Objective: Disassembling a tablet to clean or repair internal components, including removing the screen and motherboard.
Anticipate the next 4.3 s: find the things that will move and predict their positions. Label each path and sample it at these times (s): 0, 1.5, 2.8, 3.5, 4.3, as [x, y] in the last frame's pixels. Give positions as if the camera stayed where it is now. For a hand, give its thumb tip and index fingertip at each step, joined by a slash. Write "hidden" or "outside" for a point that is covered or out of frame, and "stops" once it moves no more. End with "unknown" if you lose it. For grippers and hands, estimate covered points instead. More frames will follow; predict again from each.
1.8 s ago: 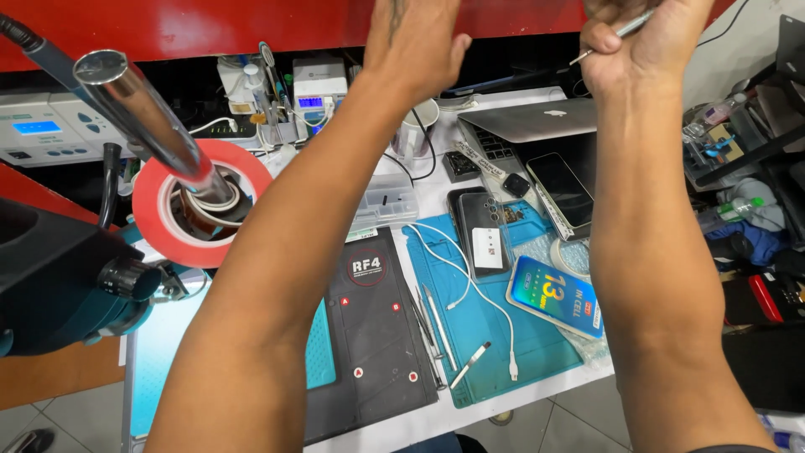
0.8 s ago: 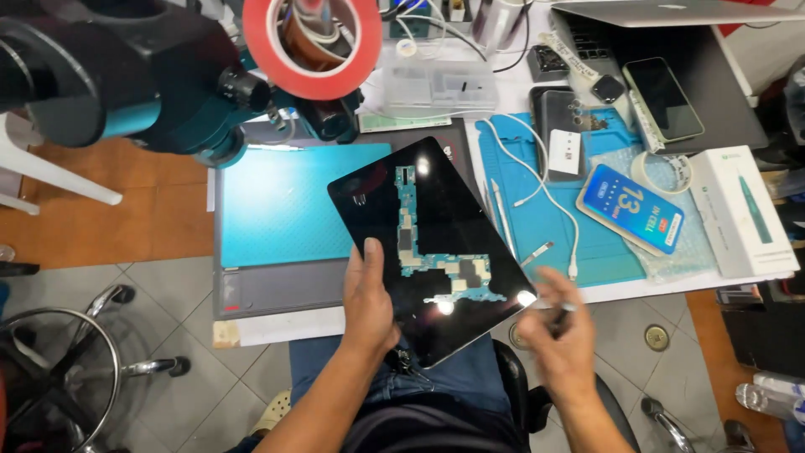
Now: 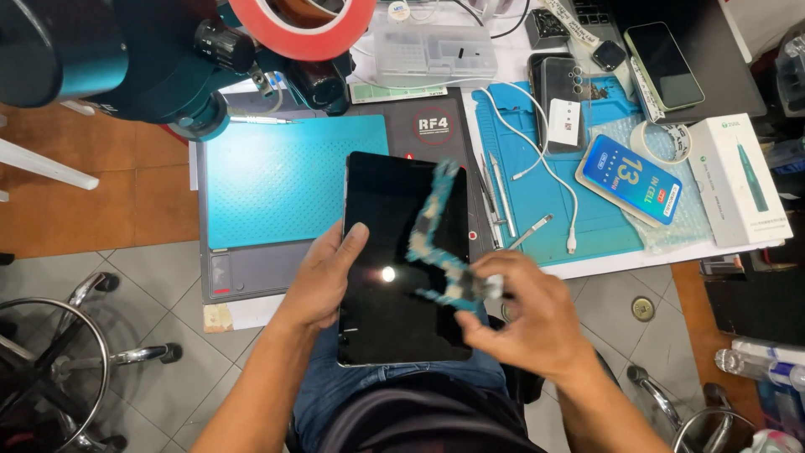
black tablet screen panel: [402, 259] [394, 207] [377, 199] [371, 157] [437, 234]
tablet chassis with battery: hidden [398, 123] [358, 261] [346, 175] [346, 175]
L-shaped teal motherboard: [440, 255] [592, 157] stops
precision screwdriver: [493, 289] [531, 233] [497, 203] [507, 128] [555, 216]
left hand: [360, 224]/[374, 208] [394, 192]/[369, 128] [319, 290]/[300, 203] [258, 204]/[281, 188] [322, 201]/[347, 214]
right hand: [463, 309]/[479, 272] [498, 236]/[535, 212] [467, 203]/[481, 183] [477, 121]/[479, 112] [528, 219]/[539, 218]

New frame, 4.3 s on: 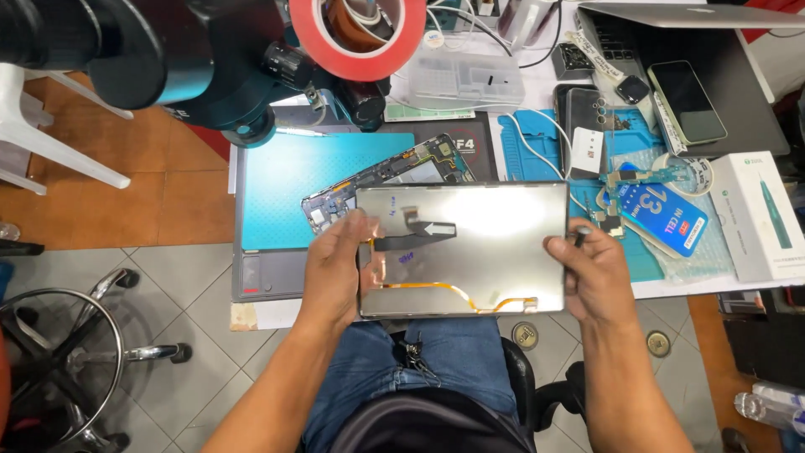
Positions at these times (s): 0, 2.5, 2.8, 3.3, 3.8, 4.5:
tablet chassis with battery: [400, 174] [400, 174] [377, 208] [388, 222] [396, 244] [403, 242]
precision screwdriver: [579, 239] hidden [510, 217] [521, 233] [508, 324] [639, 273]
left hand: [355, 212]/[377, 225] [372, 300]/[330, 268] [366, 297]/[316, 265] [359, 296]/[312, 266] [367, 283]/[320, 222] [360, 270]/[324, 219]
right hand: [551, 241]/[562, 240] [594, 148]/[598, 138] [479, 216]/[493, 197] [486, 233]/[500, 223] [467, 338]/[479, 324] [600, 264]/[604, 260]

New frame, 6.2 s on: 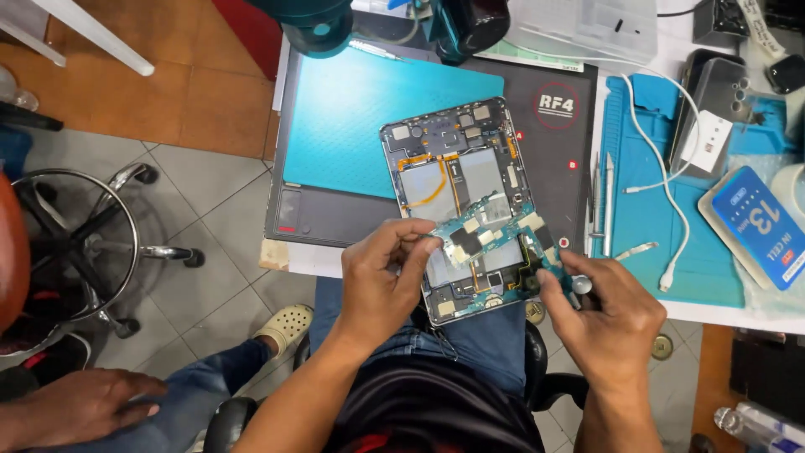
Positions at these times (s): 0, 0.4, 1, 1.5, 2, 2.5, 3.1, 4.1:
tablet chassis with battery: [460, 205] [460, 205] [467, 212] [465, 211] [474, 210] stops
L-shaped teal motherboard: [506, 230] [496, 218] [514, 126] [511, 120] [554, 118] [531, 126] [582, 143] [580, 144]
precision screwdriver: [584, 291] [564, 283] [568, 193] [562, 185] [601, 194] stops
left hand: [433, 244]/[431, 229] [422, 209]/[423, 198] [410, 174]/[403, 151] [415, 182]/[405, 151] [454, 181]/[445, 142] [473, 169]/[467, 139] [465, 153]/[460, 140] [465, 167]/[470, 145]
right hand: [544, 271]/[564, 255] [527, 274]/[542, 253] [538, 182]/[557, 166] [534, 173]/[554, 155] [572, 179]/[591, 165] [559, 195]/[563, 178] [591, 217]/[552, 208] [588, 219]/[551, 211]

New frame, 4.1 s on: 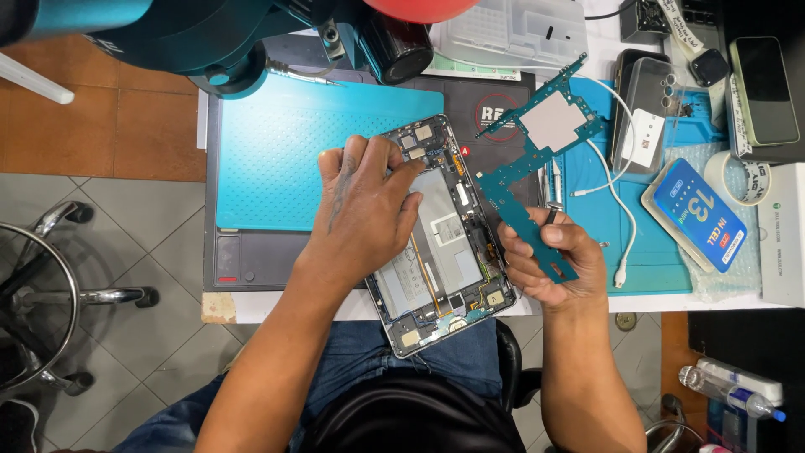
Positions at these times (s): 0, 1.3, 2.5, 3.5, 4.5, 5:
tablet chassis with battery: [430, 237] [412, 239] [415, 236] [416, 236] [424, 238] [417, 239]
L-shaped teal motherboard: [526, 161] [437, 141] [445, 147] [446, 146] [443, 144] [433, 157]
precision screwdriver: [552, 215] [497, 197] [509, 195] [514, 196] [507, 195] [497, 204]
left hand: [413, 197]/[416, 172] [356, 224]/[356, 208] [367, 216]/[359, 195] [377, 231]/[359, 180] [383, 235]/[390, 186] [382, 233]/[393, 207]
right hand: [541, 238]/[505, 231] [461, 192]/[479, 175] [475, 192]/[489, 177] [479, 194]/[491, 179] [473, 194]/[488, 177] [467, 205]/[480, 189]

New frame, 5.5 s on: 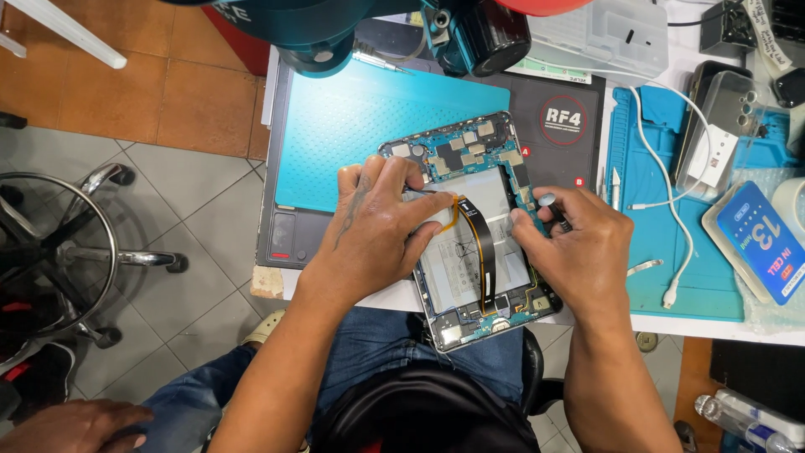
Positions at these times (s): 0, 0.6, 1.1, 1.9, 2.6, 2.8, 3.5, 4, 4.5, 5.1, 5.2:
L-shaped teal motherboard: [492, 152] [492, 153] [493, 154] [490, 153] [487, 152] [486, 153] [487, 151] [485, 153] [472, 151] [484, 152] [486, 149]
precision screwdriver: [553, 209] [553, 203] [552, 209] [551, 205] [550, 205] [549, 201] [546, 205] [517, 187] [489, 174] [598, 153] [598, 158]
right hand: [520, 208]/[536, 194] [519, 202]/[537, 190] [521, 206]/[538, 186] [519, 203]/[537, 183] [514, 203]/[530, 181] [509, 203]/[528, 181] [504, 206]/[527, 184] [500, 179]/[500, 167] [492, 175]/[499, 169] [587, 153]/[567, 147] [595, 155]/[572, 142]

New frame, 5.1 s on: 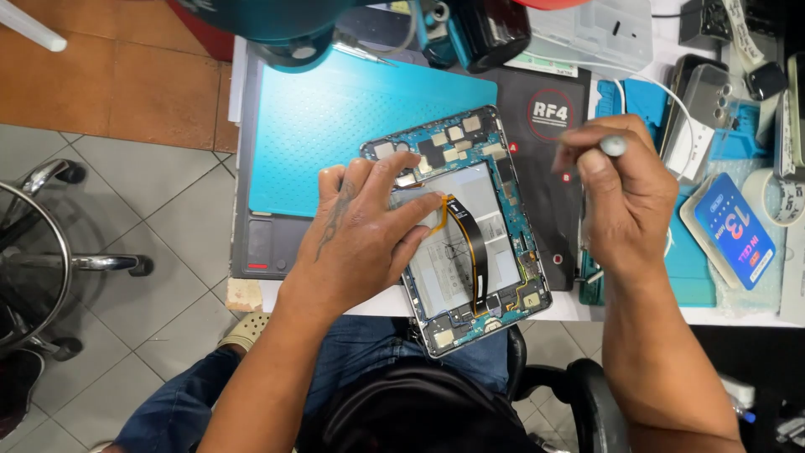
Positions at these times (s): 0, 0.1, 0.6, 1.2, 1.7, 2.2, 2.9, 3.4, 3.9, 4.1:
tablet chassis with battery: [455, 233] [458, 231] [458, 232] [454, 232] [454, 231] [458, 230] [474, 230] [480, 233] [472, 230] [472, 230]
L-shaped teal motherboard: [475, 150] [478, 147] [475, 148] [470, 149] [470, 148] [478, 147] [502, 154] [506, 158] [500, 156] [499, 157]
precision screwdriver: [594, 152] [595, 158] [529, 157] [526, 148] [516, 161] [672, 212] [595, 284] [626, 289] [589, 272] [591, 270]
left hand: [424, 225]/[437, 200] [427, 223]/[439, 199] [425, 223]/[436, 198] [421, 224]/[434, 198] [422, 223]/[435, 197] [430, 224]/[441, 198] [440, 221]/[450, 194] [514, 250]/[536, 232] [522, 245]/[541, 229] [520, 246]/[539, 228]
right hand: [583, 153]/[561, 144] [594, 155]/[566, 140] [535, 153]/[524, 152] [534, 142]/[521, 142] [522, 159]/[510, 152] [694, 191]/[655, 190] [590, 289]/[576, 279] [638, 294]/[621, 279] [600, 271]/[584, 262] [601, 268]/[582, 261]

